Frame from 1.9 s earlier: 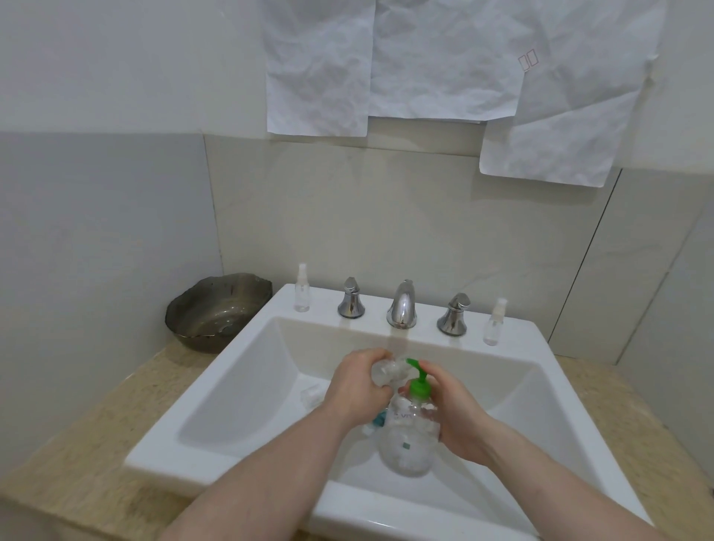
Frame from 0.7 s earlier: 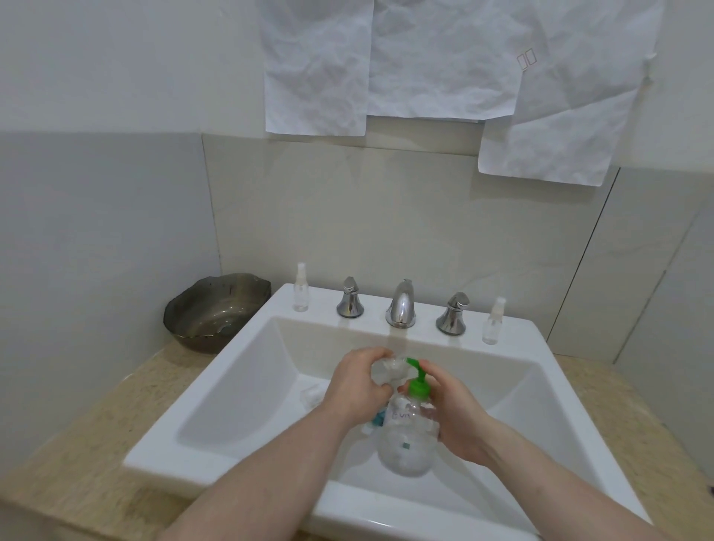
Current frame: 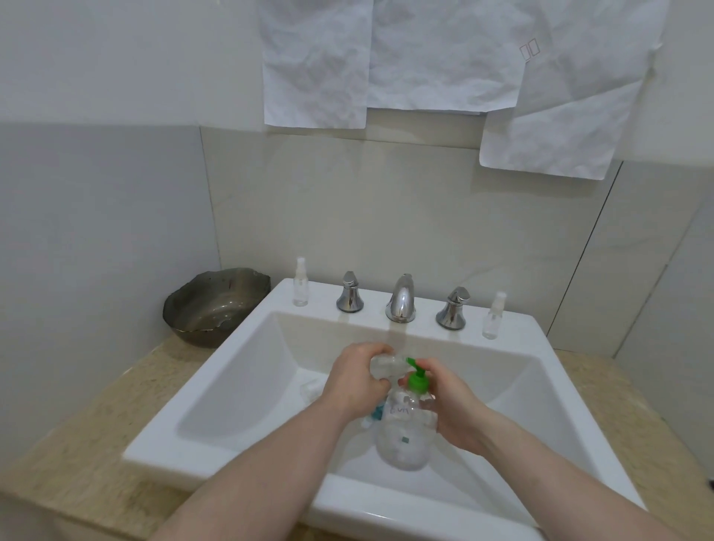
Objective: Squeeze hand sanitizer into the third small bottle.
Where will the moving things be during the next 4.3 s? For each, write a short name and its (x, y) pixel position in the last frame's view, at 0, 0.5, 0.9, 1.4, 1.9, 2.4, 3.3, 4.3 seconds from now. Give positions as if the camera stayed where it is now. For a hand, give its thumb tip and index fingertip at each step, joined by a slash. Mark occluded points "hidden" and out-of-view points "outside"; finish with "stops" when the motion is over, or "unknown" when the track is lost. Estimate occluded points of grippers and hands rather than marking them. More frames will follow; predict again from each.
right hand: (411, 363)/(397, 377) (422, 357)/(415, 361) (418, 362)/(416, 371) (420, 368)/(417, 369) (427, 353)/(423, 359) (412, 358)/(400, 370) stops

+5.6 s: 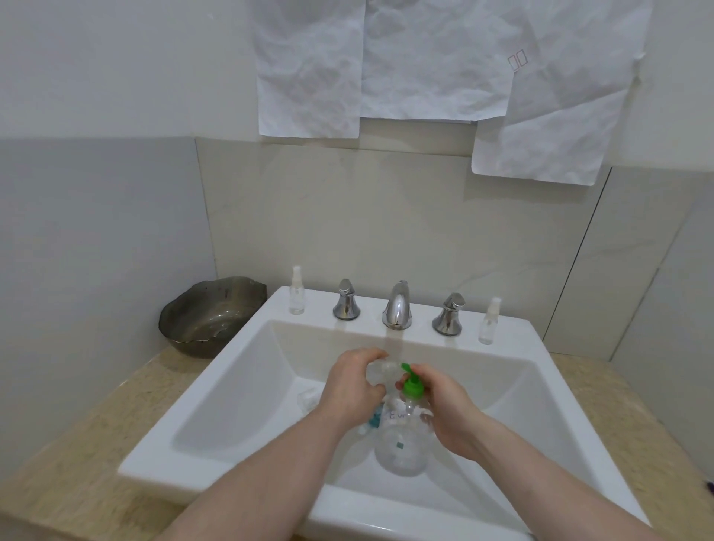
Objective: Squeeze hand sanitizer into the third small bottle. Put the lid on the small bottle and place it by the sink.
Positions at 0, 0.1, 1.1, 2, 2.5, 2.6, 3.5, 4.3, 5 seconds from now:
clear sanitizer bottle with green pump: (404, 435) (405, 434) (405, 434) (404, 435) (404, 436) (405, 436) (407, 428) (442, 415) (455, 403)
small clear bottle: (383, 371) (383, 369) (382, 370) (382, 373) (382, 372) (383, 371) (370, 363) (392, 366) (399, 402)
left hand: (378, 383)/(384, 351) (378, 382)/(383, 350) (378, 384)/(385, 353) (378, 386)/(387, 357) (379, 385)/(388, 357) (380, 383)/(388, 357) (374, 380)/(375, 360) (407, 348)/(378, 358) (355, 333)/(351, 346)
right hand: (408, 368)/(398, 378) (410, 364)/(394, 376) (409, 366)/(402, 378) (408, 369)/(400, 378) (408, 366)/(401, 378) (410, 365)/(399, 375) (391, 410)/(399, 387) (432, 374)/(436, 351) (387, 425)/(391, 411)

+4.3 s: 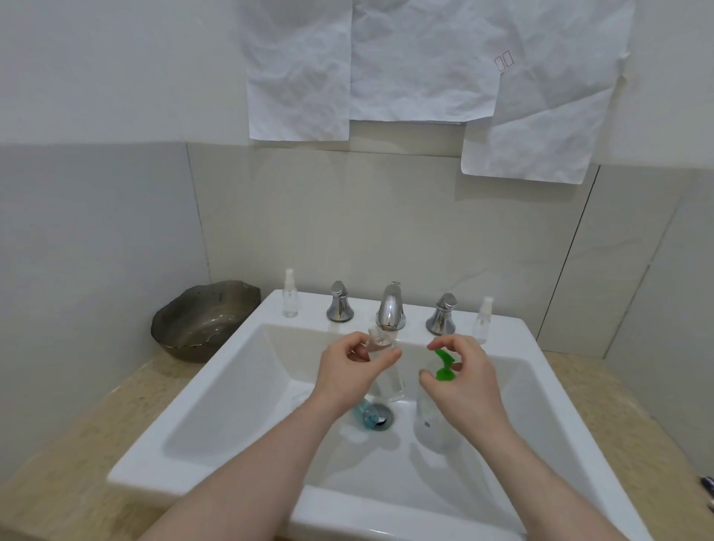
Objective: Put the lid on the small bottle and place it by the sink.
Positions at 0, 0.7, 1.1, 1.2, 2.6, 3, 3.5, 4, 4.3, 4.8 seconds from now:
clear sanitizer bottle with green pump: (434, 415) (442, 401) stops
small clear bottle: (385, 367) (392, 403) (388, 419) (389, 421) (373, 417) (373, 412) (376, 416) (374, 407) (375, 411) (381, 402)
white pump lid with clear cap: (299, 400) (299, 400) (315, 404) (310, 397) (350, 389) (352, 378) (353, 393) (354, 375) (355, 384) (356, 375)
left hand: (399, 349)/(371, 359) (347, 335)/(344, 348) (313, 407)/(320, 391) (308, 404)/(314, 387) (374, 379)/(334, 389) (357, 381)/(369, 353) (368, 366)/(326, 380) (357, 344)/(334, 375) (361, 359)/(331, 377) (359, 382)/(370, 365)
right hand: (425, 374)/(428, 351) (380, 427)/(384, 413) (378, 440)/(385, 430) (380, 443)/(386, 431) (375, 449)/(381, 427) (371, 444)/(381, 428) (378, 442)/(391, 426) (367, 431)/(395, 420) (377, 433)/(397, 420) (381, 423)/(401, 417)

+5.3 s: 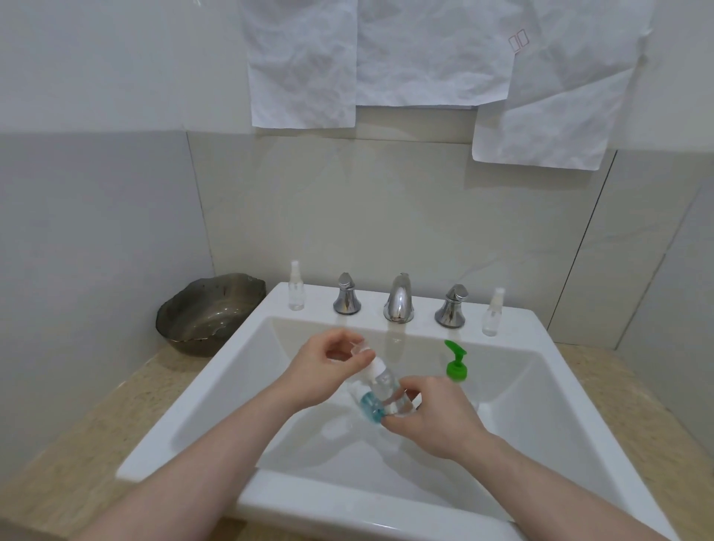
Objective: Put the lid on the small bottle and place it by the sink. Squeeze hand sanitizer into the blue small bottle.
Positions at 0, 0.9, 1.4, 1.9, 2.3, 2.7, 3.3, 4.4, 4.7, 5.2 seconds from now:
small clear bottle: (389, 394) (384, 410) (510, 306) (529, 316) (518, 316) stops
white pump lid with clear cap: (368, 360) (368, 360) (526, 261) (547, 282) (530, 276) stops
small blue bottle: (371, 407) (371, 407) (371, 407) (365, 413) (376, 408) (384, 390) (407, 406) (400, 405) (397, 398) (390, 390)
small white spray cap: (358, 389) (358, 389) (358, 389) (357, 396) (355, 401) (364, 375) (382, 391) (348, 396) (344, 408) hidden
left hand: (370, 353)/(366, 340) (364, 350)/(374, 336) (360, 400)/(372, 371) (340, 412)/(362, 391) (348, 402)/(361, 388) (364, 352)/(358, 369) (371, 382)/(383, 352) (342, 382)/(324, 393) (337, 410)/(330, 392) (388, 383)/(392, 379)
right hand: (383, 414)/(400, 408) (379, 424)/(373, 407) (493, 311)/(511, 299) (519, 320)/(524, 315) (546, 314)/(567, 296) (376, 396)/(386, 356) (388, 414)/(395, 401) (385, 410)/(395, 397) (391, 405)/(397, 387) (387, 399)/(399, 388)

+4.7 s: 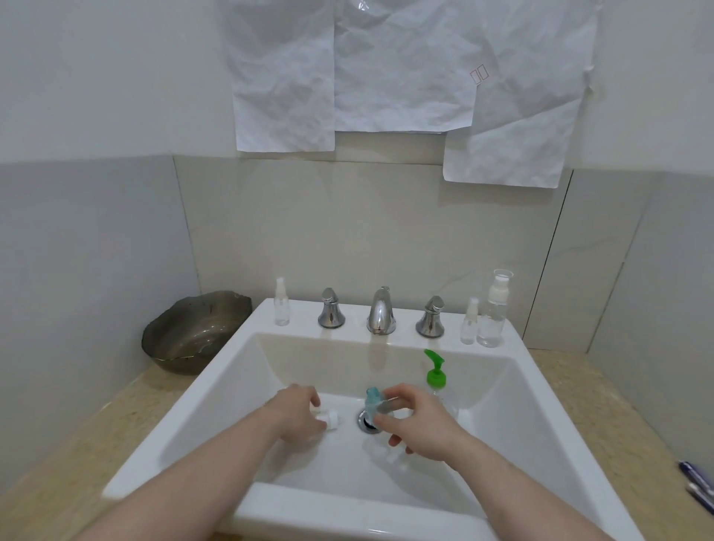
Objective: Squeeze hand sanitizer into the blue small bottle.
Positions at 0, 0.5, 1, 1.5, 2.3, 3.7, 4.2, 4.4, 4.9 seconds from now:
clear sanitizer bottle with green pump: (440, 400) (440, 400) (431, 412) (392, 423) (395, 423) (391, 429) stops
small blue bottle: (377, 406) (370, 398) (355, 386) (359, 380) (367, 383) stops
left hand: (324, 422)/(317, 405) (371, 393)/(375, 389) (365, 395)/(361, 381) (369, 392)/(369, 371) (378, 394)/(381, 368) stops
right hand: (374, 414)/(380, 397) (370, 409)/(382, 397) (449, 350)/(437, 363) (396, 363)/(381, 390) (394, 368)/(382, 388) (394, 366)/(380, 386) (395, 365)/(379, 384) stops

